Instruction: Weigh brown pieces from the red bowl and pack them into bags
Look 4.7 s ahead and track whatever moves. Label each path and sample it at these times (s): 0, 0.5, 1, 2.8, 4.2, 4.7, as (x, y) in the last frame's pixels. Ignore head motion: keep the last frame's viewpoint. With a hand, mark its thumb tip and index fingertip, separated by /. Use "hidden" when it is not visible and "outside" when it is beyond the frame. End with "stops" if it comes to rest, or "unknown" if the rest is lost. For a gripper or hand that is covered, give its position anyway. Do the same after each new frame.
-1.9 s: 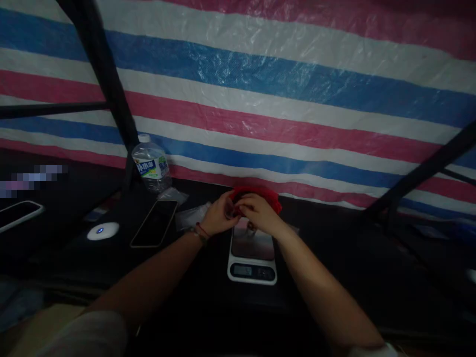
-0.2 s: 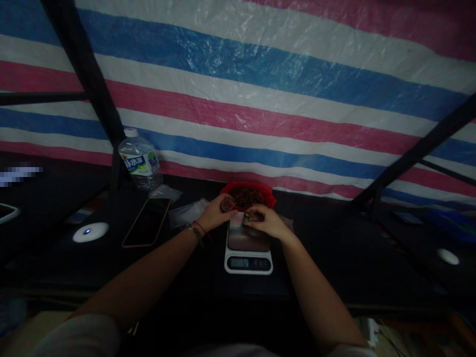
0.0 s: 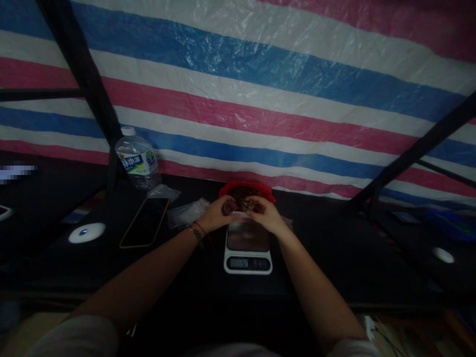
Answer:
small clear zip bag with brown pieces: (230, 207) (230, 210) (227, 204) (222, 222) (244, 218) (242, 215)
small clear plastic cup: (249, 205) (236, 205) (248, 202) hidden hidden hidden
left hand: (239, 216)/(236, 204) (239, 217)/(236, 202) (235, 210)/(233, 197) (225, 205)/(237, 207) (240, 210)/(239, 207) (237, 206)/(235, 206)
right hand: (247, 213)/(246, 200) (235, 211)/(227, 202) (250, 209)/(242, 197) (233, 212)/(234, 213) (254, 210)/(254, 213) (252, 210)/(252, 212)

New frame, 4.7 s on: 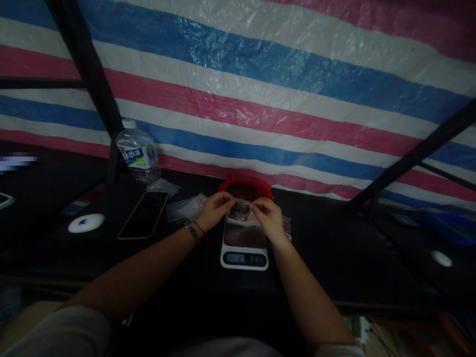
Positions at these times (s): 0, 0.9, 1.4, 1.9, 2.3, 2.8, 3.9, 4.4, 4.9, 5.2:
small clear zip bag with brown pieces: (240, 211) (241, 218) (240, 217) (249, 215) (253, 228) (252, 229) (252, 229) (252, 229) (252, 224) (252, 223)
small clear plastic cup: hidden hidden hidden hidden (271, 211) (253, 208) (236, 225) (236, 225) (236, 223) (237, 219)
left hand: (235, 202)/(233, 202) (239, 208)/(240, 208) (241, 209)/(242, 211) (243, 213)/(247, 213) (249, 235)/(253, 237) (229, 199)/(233, 206) (223, 196)/(229, 193) (224, 196)/(230, 195) (237, 220)/(242, 203) (240, 228)/(246, 209)
right hand: (250, 206)/(250, 208) (246, 210)/(245, 212) (244, 210)/(244, 213) (273, 196)/(266, 197) (266, 215)/(266, 205) (252, 210)/(251, 196) (256, 205)/(252, 202) (262, 203)/(259, 203) (248, 230)/(246, 211) (251, 235)/(246, 213)

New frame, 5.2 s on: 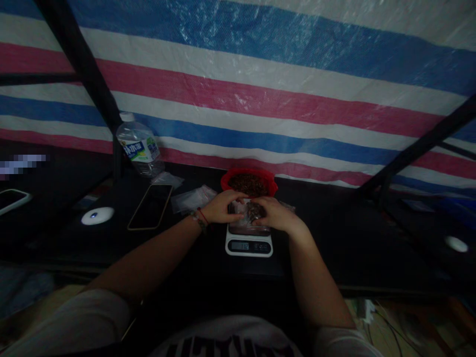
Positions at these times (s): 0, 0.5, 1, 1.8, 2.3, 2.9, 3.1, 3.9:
small clear zip bag with brown pieces: (255, 212) (262, 218) (280, 208) (304, 217) (299, 217) (301, 214) (303, 215) (297, 210)
small clear plastic cup: (239, 208) (235, 201) stops
left hand: (243, 217)/(249, 199) (240, 203)/(241, 189) stops
right hand: (255, 223)/(250, 203) (260, 229)/(253, 208) (291, 209)/(281, 201) (315, 229)/(309, 225) (295, 229)/(291, 218) (298, 229)/(295, 222) (304, 230)/(300, 223) (297, 227)/(289, 223)

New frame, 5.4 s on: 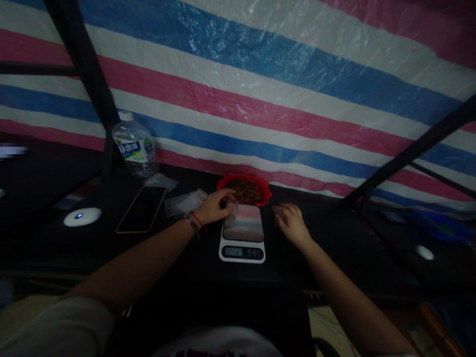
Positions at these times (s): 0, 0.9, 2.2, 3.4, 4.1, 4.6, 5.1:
small clear zip bag with brown pieces: (286, 213) (298, 221) stops
small clear plastic cup: (231, 208) (243, 218) stops
small empty clear zip bag: (190, 202) hidden (235, 186) (234, 193) (237, 187) (226, 194) (223, 194)
right hand: (277, 216)/(273, 209) (266, 201)/(259, 198) (237, 181)/(231, 182) (232, 196)/(228, 194) (239, 183)/(235, 182) (241, 200)/(238, 191) (242, 200)/(237, 190)

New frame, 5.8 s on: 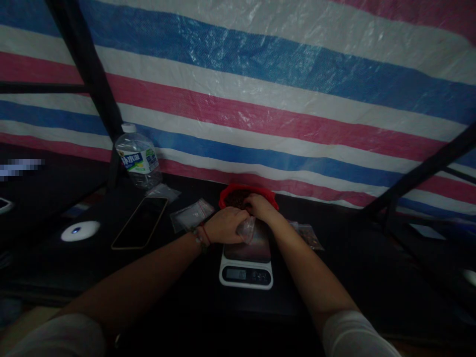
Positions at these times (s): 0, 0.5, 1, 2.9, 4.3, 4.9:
small clear plastic cup: (246, 229) (220, 194) (227, 199) (246, 233) hidden hidden
left hand: (248, 238)/(248, 223) (228, 200)/(221, 191) (227, 209)/(225, 199) (219, 251)/(231, 220) (242, 205)/(242, 200) (243, 206)/(243, 197)
right hand: (247, 208)/(242, 206) (242, 204)/(238, 197) (232, 206)/(228, 203) (245, 209)/(239, 205) (243, 200)/(237, 193) (242, 196)/(239, 192)

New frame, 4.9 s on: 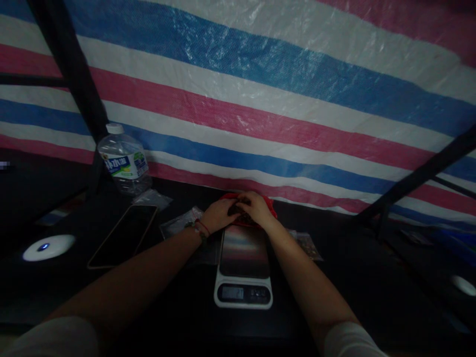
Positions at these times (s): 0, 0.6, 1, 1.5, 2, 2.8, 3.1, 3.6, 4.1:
left hand: (240, 214)/(240, 205) (233, 204)/(233, 195) (233, 206)/(234, 197) (234, 210)/(234, 200) (235, 209)/(237, 198) (235, 212)/(238, 203) stops
right hand: (239, 204)/(235, 199) (246, 203)/(238, 201) (235, 220)/(228, 214) (251, 221)/(246, 215) (240, 219)/(235, 209) (244, 215)/(239, 212) (246, 212)/(240, 211) (238, 206)/(231, 202) (241, 205)/(234, 204)

